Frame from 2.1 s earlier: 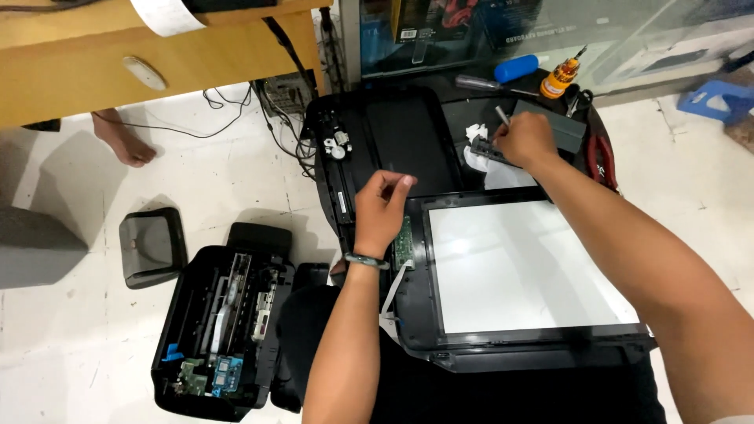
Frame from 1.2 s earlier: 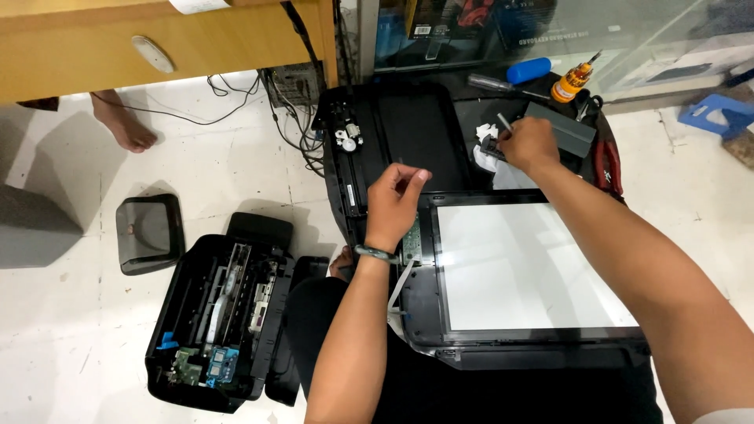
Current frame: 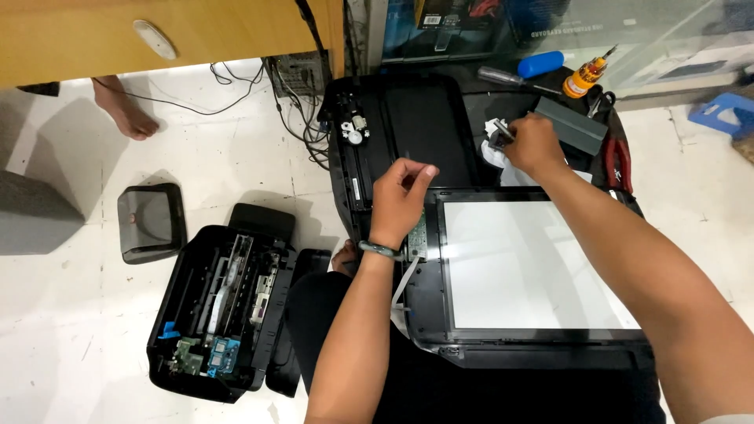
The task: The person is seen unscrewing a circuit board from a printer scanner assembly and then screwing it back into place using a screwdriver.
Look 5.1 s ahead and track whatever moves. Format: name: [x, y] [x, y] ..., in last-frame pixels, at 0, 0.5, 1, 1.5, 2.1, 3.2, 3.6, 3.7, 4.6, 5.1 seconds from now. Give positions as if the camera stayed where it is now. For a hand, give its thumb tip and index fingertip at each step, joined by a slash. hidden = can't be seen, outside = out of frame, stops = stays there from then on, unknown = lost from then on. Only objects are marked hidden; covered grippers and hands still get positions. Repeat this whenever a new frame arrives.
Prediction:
black-handled screwdriver: [507, 133] [546, 239] [496, 234] [499, 232] [499, 239] [510, 257] [501, 258] [499, 258] [516, 252] [539, 275]
black scanner glass frame with green circuit board: [537, 270] [537, 270] [537, 270] [537, 270] [537, 270] [537, 270] [537, 270] [537, 270] [538, 274] [547, 284]
small metal screwdriver bit: hidden [447, 192] [459, 206] [468, 209] [465, 215] [458, 221] [455, 217] [454, 217] [494, 194] [513, 215]
left hand: [429, 169]/[430, 171] [439, 187]/[443, 180] [449, 200]/[452, 195] [465, 203]/[467, 203] [463, 206]/[466, 209] [466, 218]/[468, 218] [465, 226]/[464, 211] [466, 225]/[464, 206] [413, 220]/[401, 227] [418, 200]/[421, 199]
right hand: [514, 141]/[511, 133] [508, 212]/[521, 198] [485, 229]/[488, 222] [485, 229]/[487, 223] [481, 230]/[480, 225] [509, 272]/[516, 249] [493, 270]/[501, 248] [491, 271]/[502, 251] [503, 271]/[525, 249] [529, 301]/[548, 271]

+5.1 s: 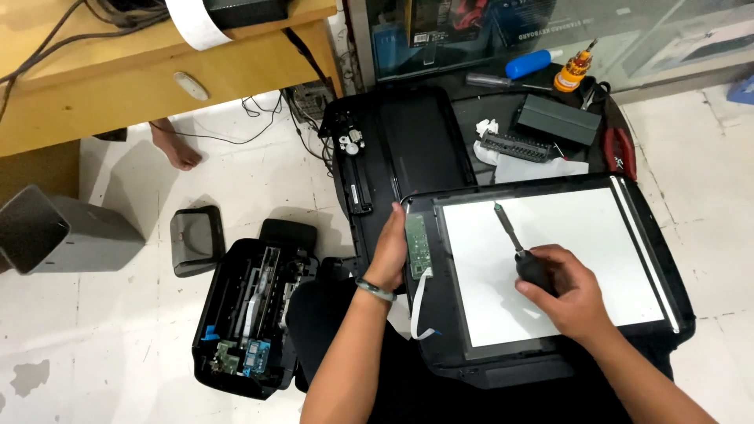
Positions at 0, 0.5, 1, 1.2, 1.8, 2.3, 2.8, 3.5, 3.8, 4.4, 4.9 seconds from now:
black-handled screwdriver: [525, 259] [564, 250] [571, 245] [569, 247] [568, 246] [567, 243] [561, 241] [501, 213] [478, 217] [492, 201] [473, 205]
small metal screwdriver bit: [496, 205] [463, 231] [465, 238] [464, 240] [463, 238] [463, 236] [460, 235] hidden hidden hidden hidden
left hand: [399, 196]/[410, 197] [415, 215]/[433, 187] [417, 221]/[436, 187] [417, 220]/[436, 186] [418, 221]/[435, 187] [417, 221]/[434, 187] [418, 219]/[434, 185] [417, 215]/[431, 188] stops
right hand: [517, 285]/[534, 255] [614, 286]/[601, 248] [633, 269]/[604, 247] [633, 271]/[602, 250] [631, 270]/[601, 247] [633, 270]/[599, 247] [618, 259]/[593, 247] [510, 230]/[559, 199] [510, 235]/[513, 213] [508, 210]/[539, 180] [485, 203]/[504, 172]

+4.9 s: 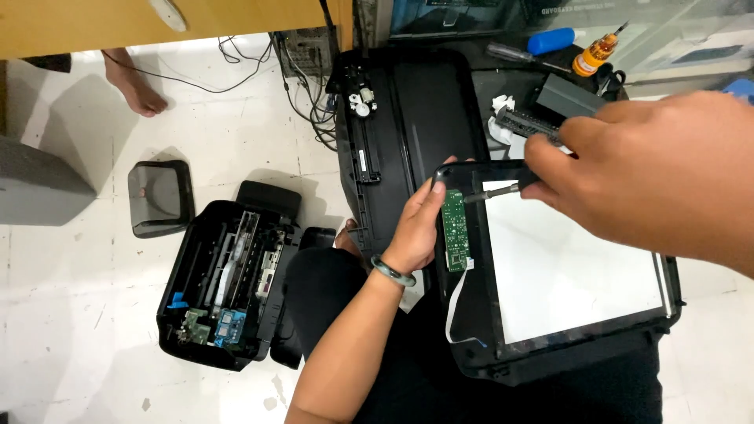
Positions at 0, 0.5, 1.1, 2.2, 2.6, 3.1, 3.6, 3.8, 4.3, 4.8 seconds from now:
black-handled screwdriver: [525, 185] [515, 191] [534, 153] [533, 149] [535, 140] [533, 139] [535, 141] [534, 132] [542, 140] [552, 140]
left hand: [442, 184]/[456, 161] [437, 183]/[452, 160] [436, 179]/[452, 155] [427, 178]/[447, 154] stops
right hand: [541, 184]/[568, 151] [524, 179]/[523, 114] [530, 116]/[612, 61] [550, 163]/[589, 103] [525, 159]/[604, 89] [531, 155]/[584, 92] [537, 159]/[598, 93] [503, 147]/[584, 87] [513, 144]/[580, 87] [527, 138]/[600, 80]

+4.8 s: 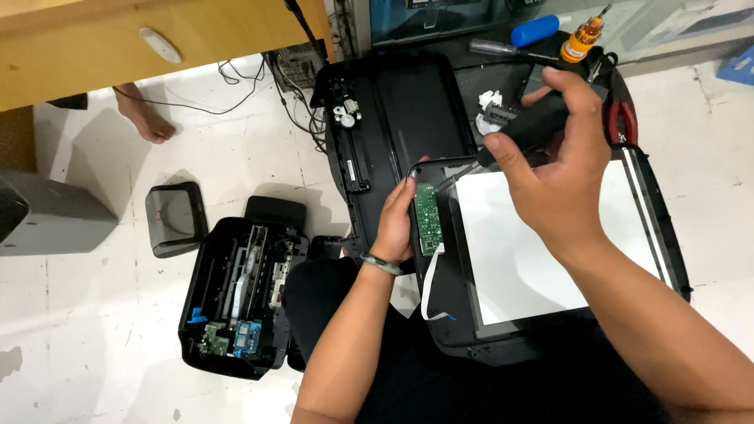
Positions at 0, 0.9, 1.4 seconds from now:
black-handled screwdriver: [512, 137] [532, 131] [579, 119]
right hand: [491, 136]/[548, 75] [533, 133]/[604, 75] [595, 119]/[665, 25]

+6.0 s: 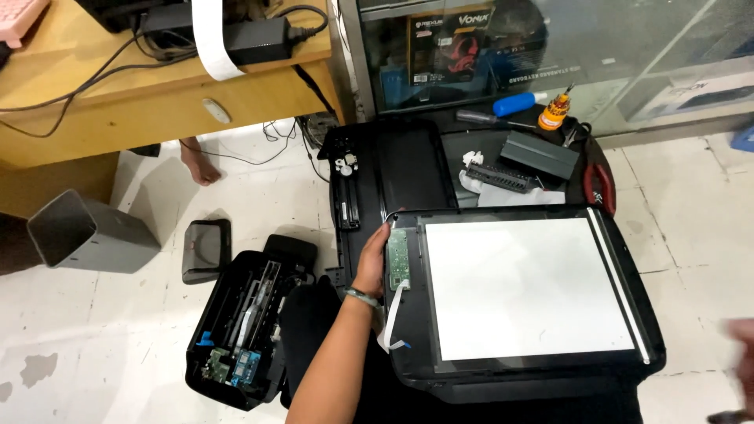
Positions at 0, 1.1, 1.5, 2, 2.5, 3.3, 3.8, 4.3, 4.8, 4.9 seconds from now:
black-handled screwdriver: hidden [527, 302] [538, 303] hidden hidden [535, 231] [525, 196] [516, 163] [507, 131] [519, 134]
left hand: [387, 226]/[401, 216] [394, 227]/[410, 211] [396, 223]/[414, 206] [393, 216]/[409, 209] [398, 212]/[411, 209] [395, 223]/[411, 207] [399, 226]/[413, 206] [403, 231]/[417, 216] [399, 232]/[416, 212] [399, 230]/[417, 209]
right hand: [695, 366]/[668, 312] [507, 244]/[480, 254] [489, 258]/[486, 257] [418, 226]/[421, 225] [413, 230]/[416, 231] [481, 190]/[477, 189] [476, 164]/[476, 162] [462, 159]/[467, 155] [501, 78]/[500, 83] [540, 64]/[530, 76]

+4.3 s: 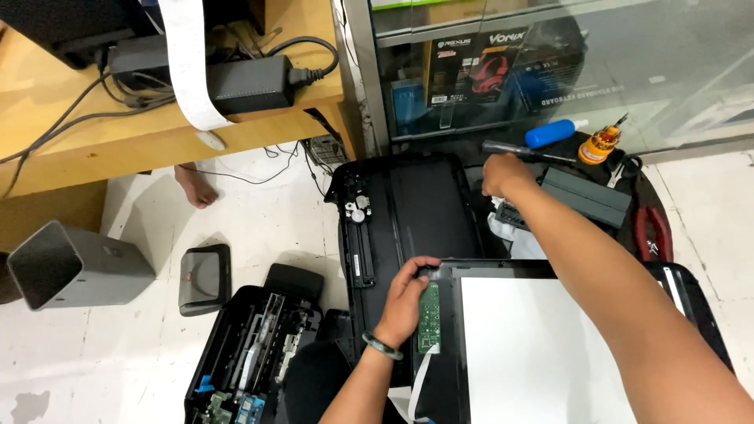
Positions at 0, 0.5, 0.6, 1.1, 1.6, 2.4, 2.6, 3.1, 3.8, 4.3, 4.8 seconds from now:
black-handled screwdriver: [570, 226] [559, 185] [587, 207] [476, 287] [440, 273] [439, 273] [438, 272] [436, 271] [445, 273] [464, 287] [469, 288]
black scanner glass frame with green circuit board: [563, 357] [562, 360] [566, 359] [564, 359] [554, 349] [553, 348] [552, 347] [552, 345] [567, 358] [578, 361] [575, 363]
left hand: [425, 284]/[441, 266] [421, 285]/[440, 261] [421, 283]/[441, 258] [419, 276]/[443, 252] [418, 267]/[442, 245] [418, 266]/[443, 245] [419, 266]/[443, 246] [418, 265]/[442, 244] [421, 276]/[441, 253] [423, 283]/[436, 260] [419, 286]/[433, 264]
right hand: [487, 189]/[492, 183] [554, 123]/[552, 128] [623, 126]/[607, 137] [526, 232]/[485, 248] [482, 210]/[451, 230] [479, 210]/[449, 228] [475, 210]/[446, 229] [472, 210]/[443, 227] [436, 254]/[460, 231] [441, 283]/[461, 260] [447, 284]/[450, 258]

